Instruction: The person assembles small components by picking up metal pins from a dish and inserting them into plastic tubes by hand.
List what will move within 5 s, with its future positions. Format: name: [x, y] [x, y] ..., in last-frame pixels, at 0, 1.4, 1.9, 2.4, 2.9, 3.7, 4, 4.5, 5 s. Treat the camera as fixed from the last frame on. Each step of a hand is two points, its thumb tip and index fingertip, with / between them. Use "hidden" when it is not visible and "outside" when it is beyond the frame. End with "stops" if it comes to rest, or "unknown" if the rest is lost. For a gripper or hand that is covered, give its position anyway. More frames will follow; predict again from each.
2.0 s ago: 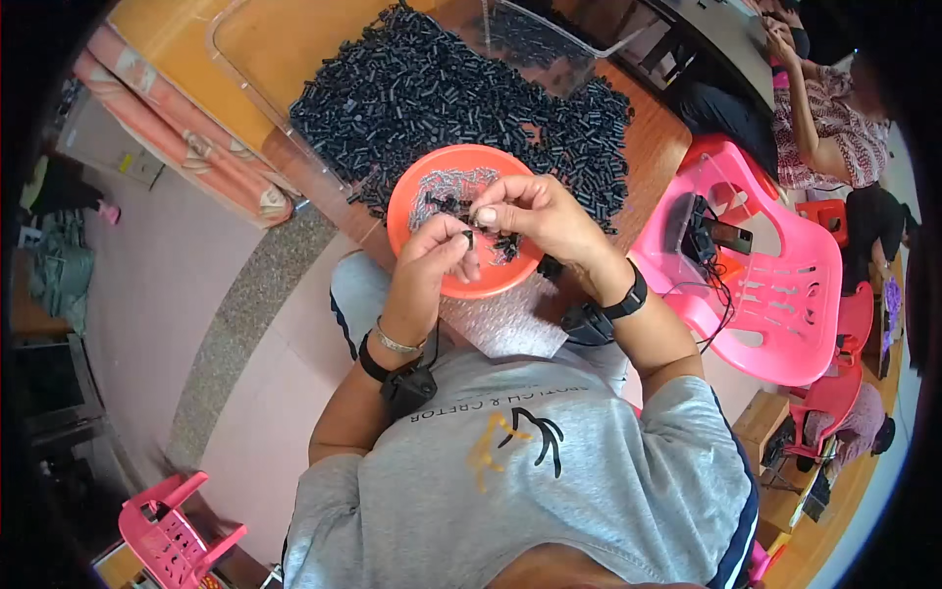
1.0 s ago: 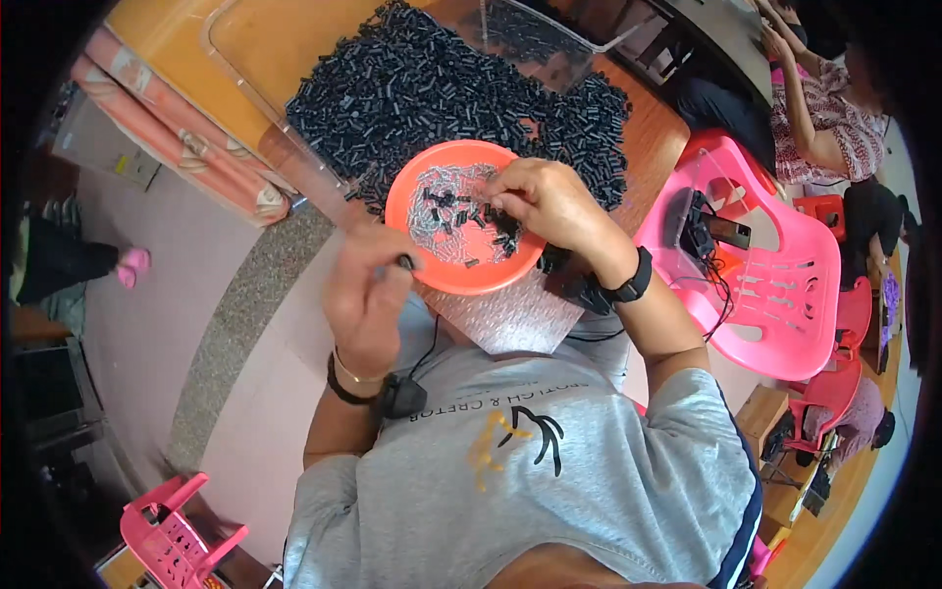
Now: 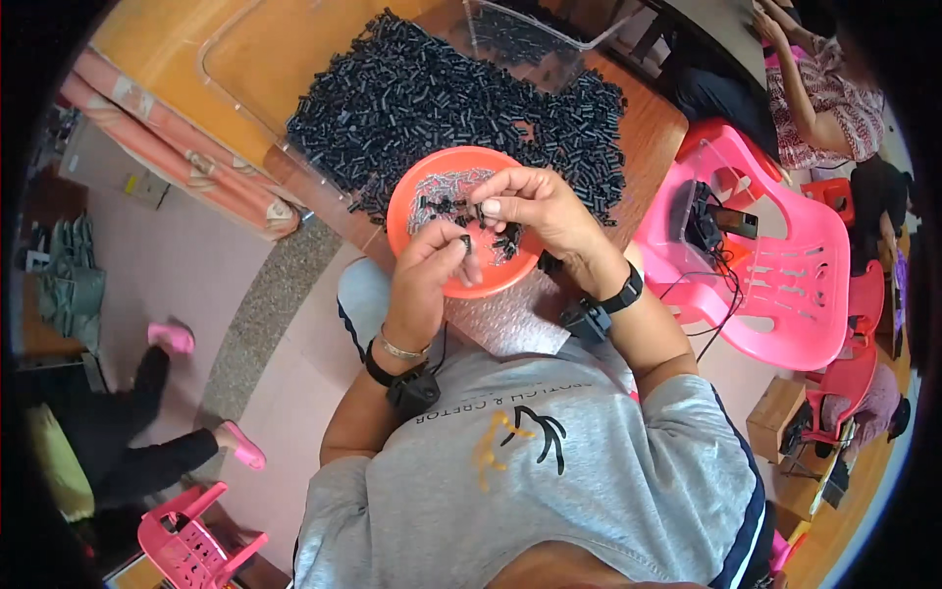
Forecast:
small black metal-tipped insert: [477, 212] [476, 220] [476, 222] [475, 233] [482, 226] hidden hidden hidden hidden
left hand: [456, 241]/[470, 246] [466, 233]/[482, 237] [466, 234]/[484, 232] [470, 237]/[485, 239] [472, 234]/[489, 235] [448, 218]/[468, 212] [398, 226]/[418, 223] [353, 228]/[374, 227] [369, 229]/[390, 228]
right hand: [487, 207]/[476, 200] [486, 233]/[473, 215] [479, 257]/[473, 215] [479, 257]/[475, 223] [481, 261]/[472, 212] [546, 84]/[547, 50] outside [514, 130]/[506, 112] [517, 130]/[515, 123]

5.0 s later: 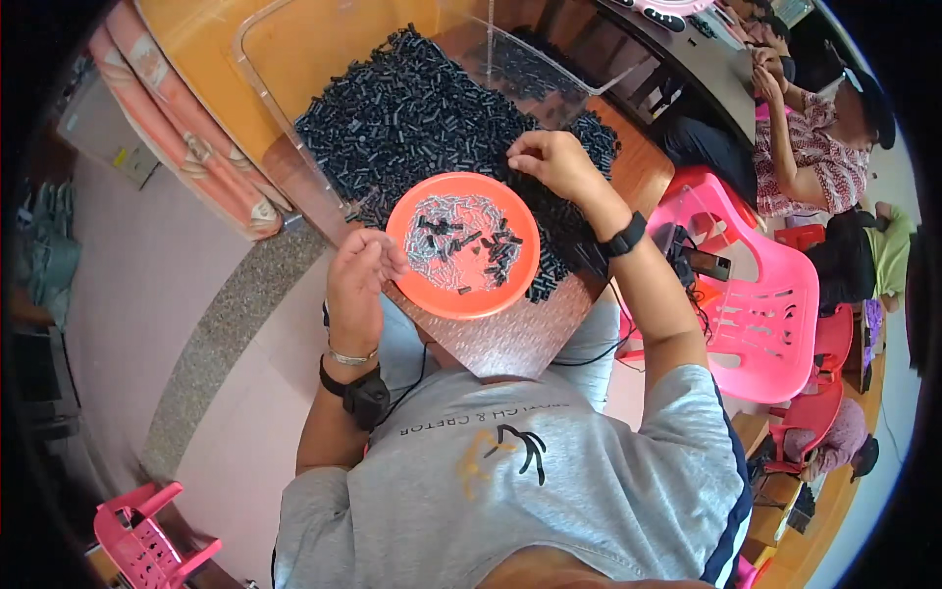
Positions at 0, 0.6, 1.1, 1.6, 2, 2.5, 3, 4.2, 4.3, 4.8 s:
black plastic tube: [511, 159] [491, 266] [474, 300] [467, 299] [472, 284] [490, 277] [501, 279] [501, 277] [502, 279] [502, 286]
left hand: [369, 242]/[390, 243] [478, 261]/[486, 264] [456, 289]/[470, 288] [454, 289]/[464, 292] [463, 280]/[478, 281] [482, 269]/[497, 268] [494, 282]/[493, 280] [491, 276]/[504, 286] [491, 277]/[504, 283] [495, 279]/[514, 277]
right hand: [517, 163]/[515, 155] [500, 279]/[501, 266] [486, 318]/[481, 297] [489, 302]/[480, 294] [486, 298]/[483, 276] [492, 296]/[489, 267] [503, 302]/[505, 274] [510, 293]/[509, 269] [507, 299]/[507, 271] [501, 303]/[505, 276]

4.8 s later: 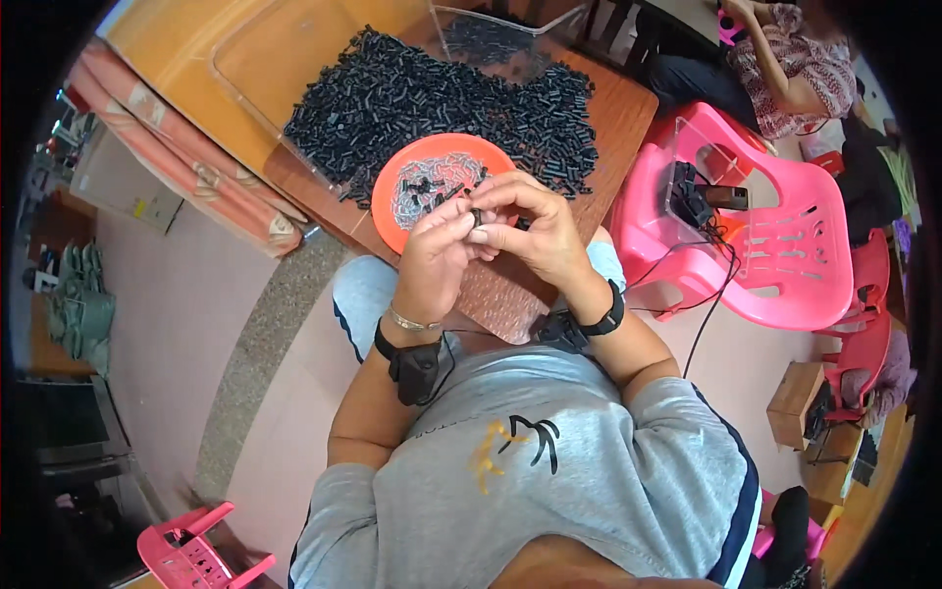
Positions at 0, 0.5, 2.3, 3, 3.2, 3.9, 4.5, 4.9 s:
black plastic tube: [477, 218] [374, 187] hidden [386, 186] [394, 188] [444, 201] [446, 202] [433, 198]
left hand: [468, 211]/[489, 209] [365, 187]/[380, 190] unknown
right hand: [479, 235]/[477, 207] [480, 202]/[474, 191] [458, 222]/[451, 213] [464, 188]/[455, 188] [466, 187]/[456, 186] [451, 194]/[445, 193] [450, 190]/[448, 191] [444, 205]/[437, 191]

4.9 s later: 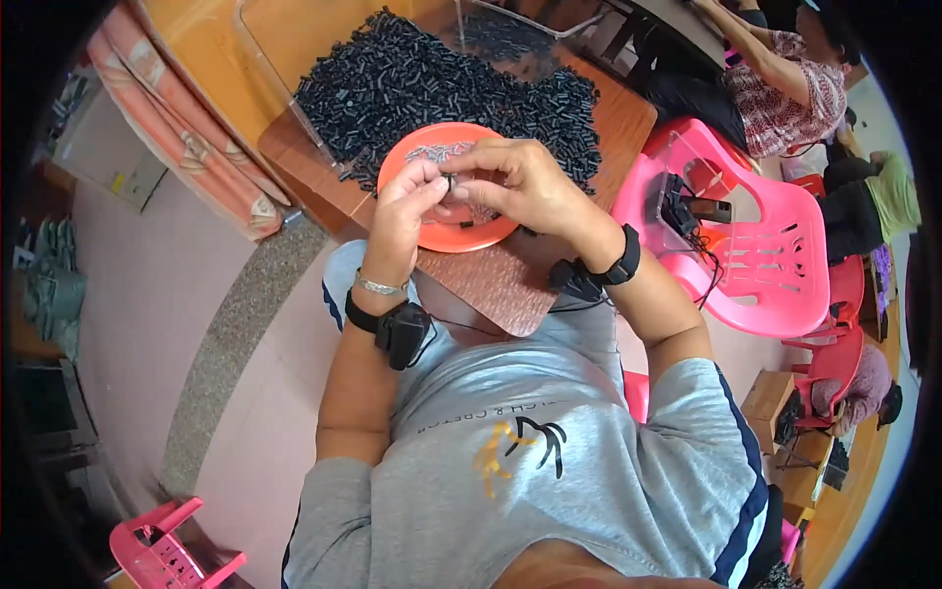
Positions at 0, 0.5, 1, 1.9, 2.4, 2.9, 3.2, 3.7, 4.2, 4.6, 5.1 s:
black plastic tube: [449, 183] [442, 176] [425, 170] [463, 195] [468, 200] [469, 203] [473, 204] [484, 209] stops
small black metal-tipped insert: hidden hidden hidden [472, 189] [479, 195] [479, 195] [487, 186] [490, 189] [489, 196] stops
left hand: [443, 179]/[453, 182] [426, 173]/[444, 175] [410, 168]/[425, 170] [453, 191]/[466, 195] [461, 194]/[472, 200] [458, 194]/[472, 202] [464, 197]/[473, 206] [478, 203]/[484, 213] [480, 205]/[487, 215] [483, 211]/[487, 210] [484, 213]/[483, 212]
right hand: [461, 190]/[454, 176] [467, 191]/[455, 169] [467, 224]/[462, 218] [484, 198]/[474, 189] [491, 198]/[480, 191] [492, 199]/[479, 197] [498, 189]/[489, 193] [501, 192]/[492, 194] [499, 193]/[490, 195] [509, 187]/[499, 191] [507, 199]/[495, 196]

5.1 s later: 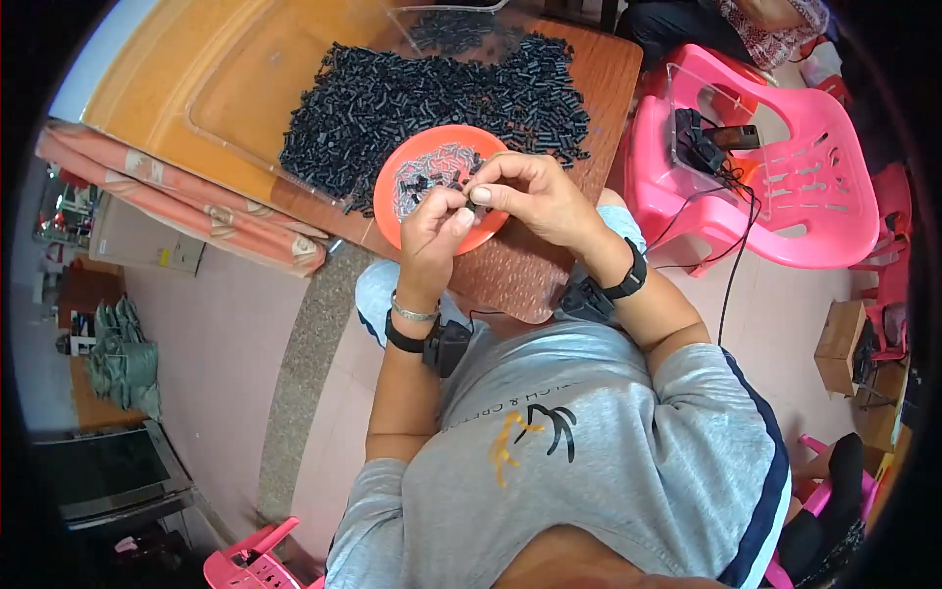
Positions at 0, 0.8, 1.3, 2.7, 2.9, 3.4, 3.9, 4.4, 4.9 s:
left hand: [467, 213]/[469, 212] [461, 206]/[471, 209] [462, 205]/[474, 212] [462, 207]/[473, 214] [463, 206]/[476, 211] [454, 201]/[470, 198] [457, 207]/[474, 212] [457, 208]/[467, 216] [391, 196]/[410, 192]
right hand: [479, 196]/[470, 195] [480, 189]/[475, 191] [477, 190]/[471, 193] [477, 191]/[472, 191] [477, 193]/[470, 197] [470, 228]/[467, 192] [476, 223]/[475, 196] [471, 227]/[472, 204] outside

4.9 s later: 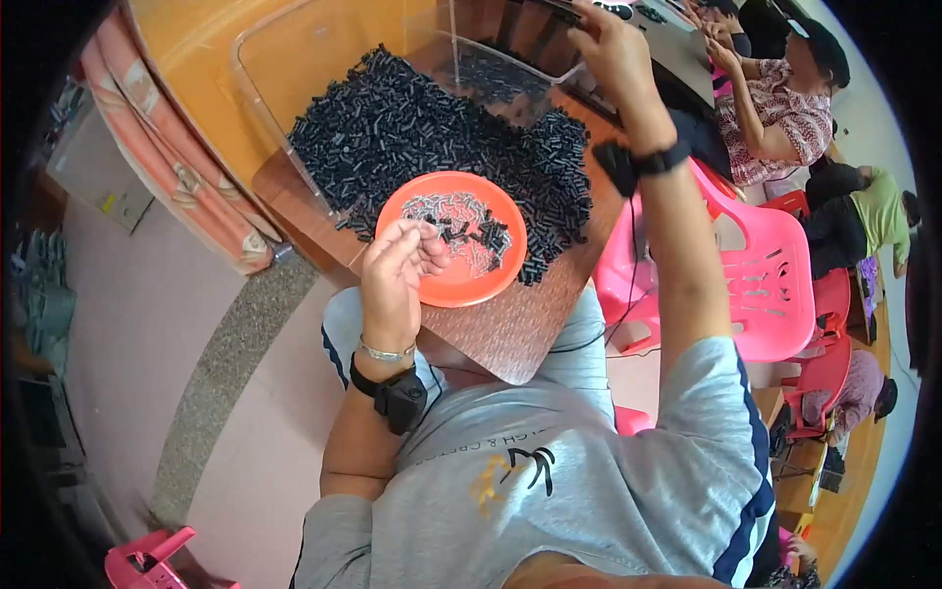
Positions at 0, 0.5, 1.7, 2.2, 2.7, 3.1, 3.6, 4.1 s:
black plastic tube: hidden hidden [469, 166] [471, 166] [465, 247] [467, 247] [474, 257] [403, 230]
left hand: [407, 230]/[426, 232] [388, 226]/[407, 230] [375, 225]/[394, 227] [396, 228]/[415, 229] [447, 240]/[463, 241] [458, 247]/[469, 248] [465, 250]/[481, 251] [392, 225]/[411, 229]
right hand: [564, 38]/[570, 10] [498, 155]/[494, 148] [475, 169]/[469, 157] [481, 169]/[472, 161] [480, 254]/[472, 244] [479, 261]/[480, 247] [476, 273]/[477, 247] [479, 263]/[473, 255]

